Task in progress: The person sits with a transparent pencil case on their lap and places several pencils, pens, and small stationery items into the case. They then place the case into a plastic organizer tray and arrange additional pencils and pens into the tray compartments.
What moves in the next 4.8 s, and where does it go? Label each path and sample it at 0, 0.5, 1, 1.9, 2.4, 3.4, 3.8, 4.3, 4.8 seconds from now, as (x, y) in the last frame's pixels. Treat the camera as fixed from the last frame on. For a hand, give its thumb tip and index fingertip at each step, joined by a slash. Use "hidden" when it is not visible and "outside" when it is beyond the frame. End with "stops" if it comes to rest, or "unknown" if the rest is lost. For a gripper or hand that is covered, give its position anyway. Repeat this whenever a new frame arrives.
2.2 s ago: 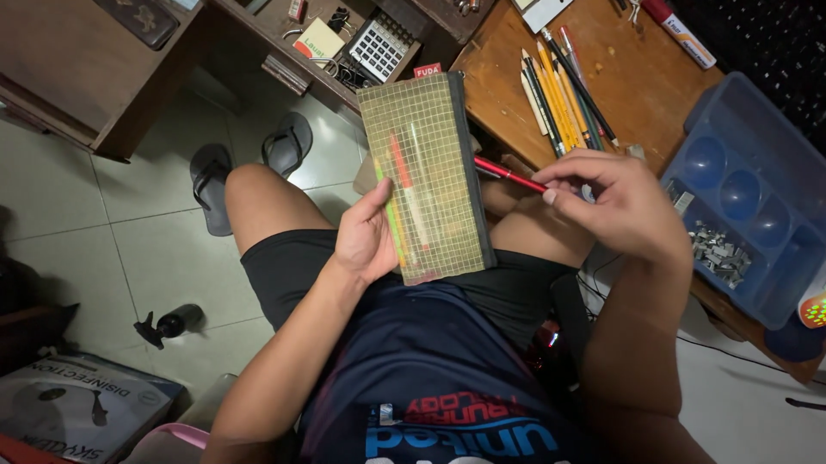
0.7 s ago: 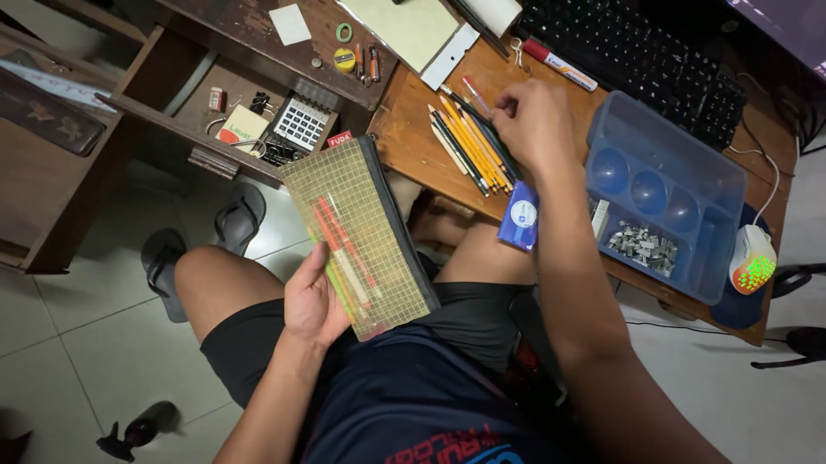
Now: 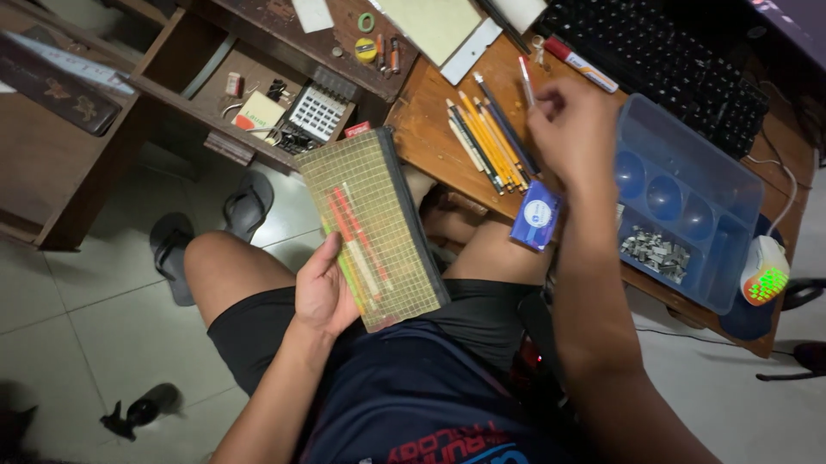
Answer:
clear pen with red cap: (528, 85) (432, 205) (418, 214) hidden hidden hidden hidden hidden hidden
long black pencil with eraser tip: (506, 124) (506, 124) (506, 124) (506, 124) (506, 124) (585, 84) (562, 145) (435, 224) (414, 236)
right hand: (541, 109)/(530, 99) (460, 222)/(452, 205) (448, 225)/(437, 210) (490, 161)/(486, 147) (559, 116)/(565, 109) (580, 96)/(579, 95) (573, 122)/(571, 116) (446, 203)/(447, 189) (426, 215)/(429, 201)

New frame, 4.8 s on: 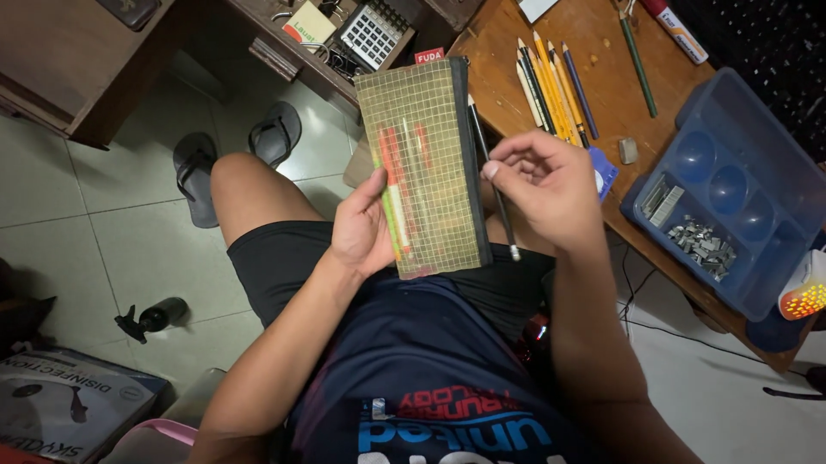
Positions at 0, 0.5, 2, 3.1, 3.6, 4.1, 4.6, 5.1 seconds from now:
small gray eraser: (627, 151) (627, 151) (627, 151) (627, 150) (636, 128) (594, 124) (504, 158) (484, 154)
right hand: (486, 170)/(493, 155) (486, 163)/(484, 142) (506, 163)/(502, 147) (624, 154)/(629, 147) (646, 129)/(651, 107) (594, 132)/(601, 101) (511, 131)/(498, 133) (478, 173)/(482, 127)

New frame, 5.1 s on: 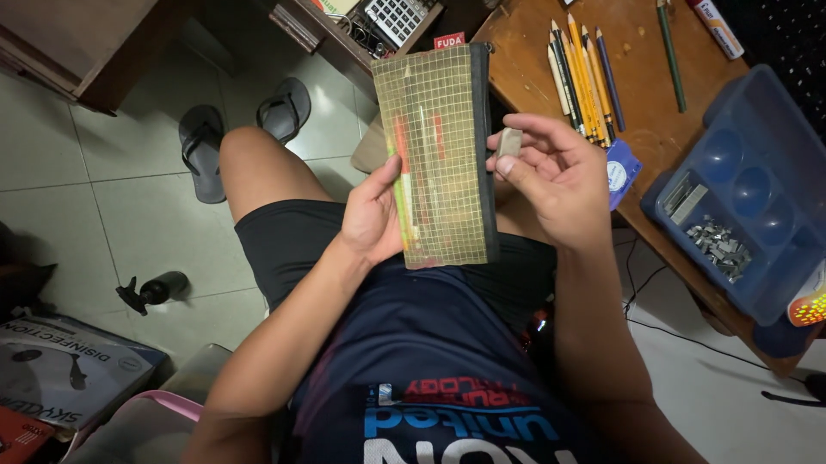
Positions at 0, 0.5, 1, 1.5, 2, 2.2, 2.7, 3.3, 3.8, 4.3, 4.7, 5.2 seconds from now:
yellow mesh pencil case: (436, 156) (433, 156) (429, 157) (422, 156) (426, 165) (426, 171) (422, 168) (420, 163) (419, 145) (427, 154) (435, 162) (437, 160)
small gray eraser: (508, 144) (495, 143) (467, 169) hidden hidden hidden hidden hidden hidden hidden hidden hidden
round yellow sharpener: outside outside outside outside outside outside outside (492, 49) (479, 144) (485, 175) (481, 175) (488, 154)
left hand: (400, 154)/(446, 150) (396, 155)/(440, 149) (393, 155)/(440, 153) (383, 152)/(430, 151) (380, 147)/(430, 147) (381, 156)/(427, 155) (376, 162)/(424, 154) (378, 148)/(424, 146) (381, 141)/(428, 141) (394, 148)/(438, 142) (404, 159)/(438, 149) (405, 158)/(440, 149)
right hand: (500, 163)/(509, 116) (494, 155)/(497, 125) (469, 182)/(478, 164) (463, 203)/(444, 190) (508, 97)/(506, 77) (521, 1)/outside outside (490, 62)/(491, 46) (470, 154)/(473, 142) (476, 176)/(475, 167) (475, 188)/(468, 156) (494, 156)/(485, 123)

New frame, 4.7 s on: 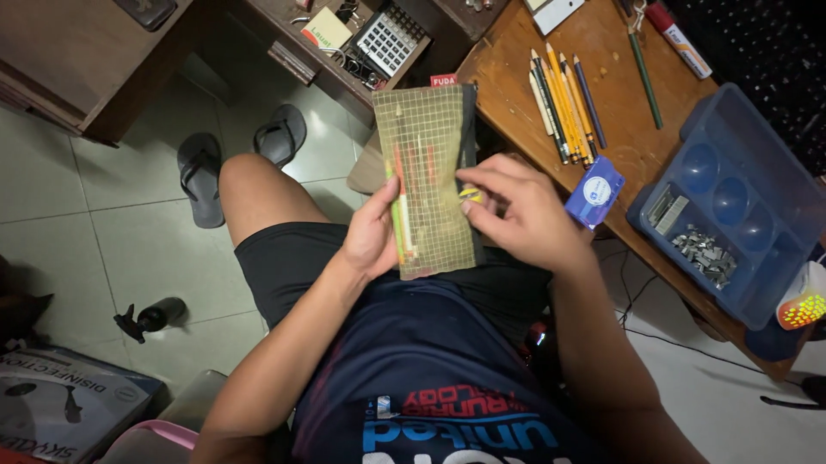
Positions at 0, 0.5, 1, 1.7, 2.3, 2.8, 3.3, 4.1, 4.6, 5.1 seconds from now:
yellow mesh pencil case: (429, 182) (430, 181) (426, 185) (424, 186) (420, 198) (421, 193) (424, 192) (429, 172) (423, 175) (426, 179)
round yellow sharpener: (471, 195) (476, 175) (474, 175) (421, 225) (413, 231) (413, 226) (417, 225) (424, 216) (419, 220) (418, 225)
white marker with red cap: (679, 41) (679, 41) (679, 41) (679, 41) (679, 41) (678, 84) (666, 86) (509, 176) (466, 197) (425, 191)
left hand: (399, 180)/(431, 169) (400, 179)/(433, 169) (397, 180)/(435, 176) (393, 174)/(436, 177) (384, 186)/(419, 178) (384, 182)/(417, 175) (388, 180)/(421, 173) (389, 167)/(434, 168) stops
right hand: (466, 206)/(459, 177) (482, 176)/(473, 146) (480, 172)/(473, 142) (479, 194)/(474, 179) (670, 94)/(683, 70) (669, 89)/(690, 60) (661, 99)/(657, 91) (508, 193)/(511, 173) (471, 212)/(469, 194) (469, 204)/(458, 193)

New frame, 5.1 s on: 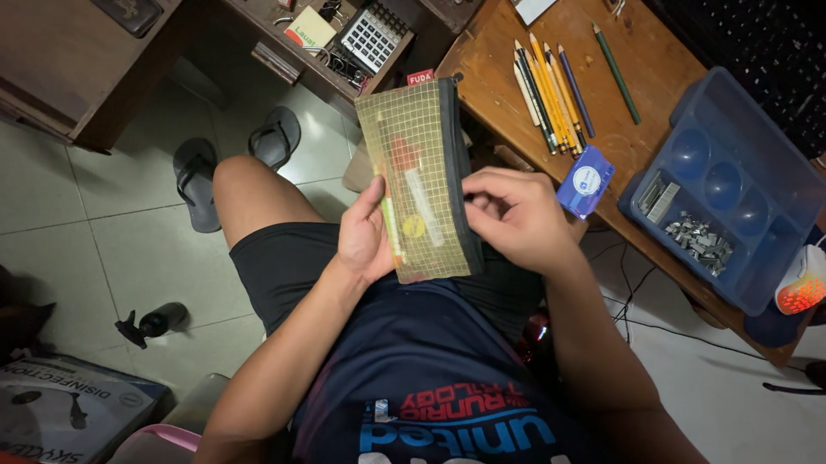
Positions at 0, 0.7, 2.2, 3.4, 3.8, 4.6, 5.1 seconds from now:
yellow mesh pencil case: (419, 180) (412, 177) (423, 182) (484, 210) (482, 212) (444, 191) (446, 184)
round yellow sharpener: (413, 227) (408, 224) (415, 230) (463, 249) (460, 252) (429, 237) (432, 231)
white marker with red cap: (418, 193) (411, 190) (421, 200) (480, 217) (478, 218) (442, 204) (443, 198)
left hand: (381, 175)/(425, 174) (372, 174)/(416, 169) (385, 179)/(428, 174) (453, 186)/(484, 188) (451, 188)/(482, 200) (404, 181)/(445, 184) (404, 174)/(446, 174)
right hand: (462, 205)/(450, 195) (553, 126)/(551, 116) (720, 172)/(723, 160) (733, 272)/(723, 271) (744, 275)/(743, 271) (588, 157)/(593, 154) (582, 150)/(586, 146)

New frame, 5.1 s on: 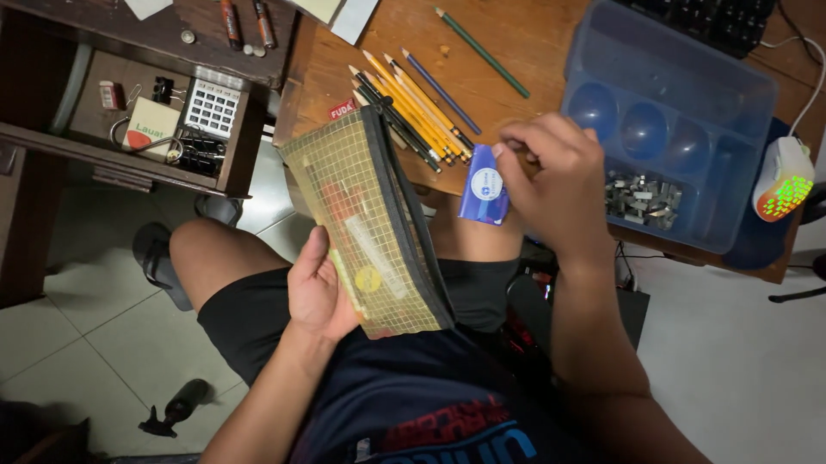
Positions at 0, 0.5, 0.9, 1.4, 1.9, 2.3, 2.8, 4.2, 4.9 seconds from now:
yellow mesh pencil case: (366, 223) (362, 221) (360, 221) (355, 222) (351, 211) (342, 198) (338, 205) (205, 220) (205, 215)
round yellow sharpener: (368, 280) (363, 278) (360, 278) (358, 280) (358, 268) (353, 254) (351, 255) (229, 262) (231, 258)
white marker with red cap: (366, 242) (362, 241) (360, 241) (356, 241) (353, 231) (343, 216) (343, 219) (205, 231) (207, 227)
long yellow pencil: (427, 108) (427, 108) (427, 108) (420, 90) (457, 90) (413, 209) (316, 192) (159, 211) (159, 207)
small white square pad: (147, 6) hidden hidden hidden hidden hidden hidden outside (115, 56)
left hand: (318, 229)/(361, 214) (314, 228)/(358, 214) (312, 231)/(355, 216) (306, 233)/(352, 217) (305, 225)/(353, 201) (297, 214)/(346, 191) (294, 213)/(351, 194) (169, 243)/(204, 205) (165, 241)/(206, 198)
right hand: (495, 145)/(497, 141) (471, 156)/(470, 153) (489, 173)/(489, 166) (472, 156)/(477, 155) (527, 164)/(528, 172) (505, 250)/(506, 257) (394, 272)/(376, 269) (147, 40)/outside (181, 71)/(164, 63)

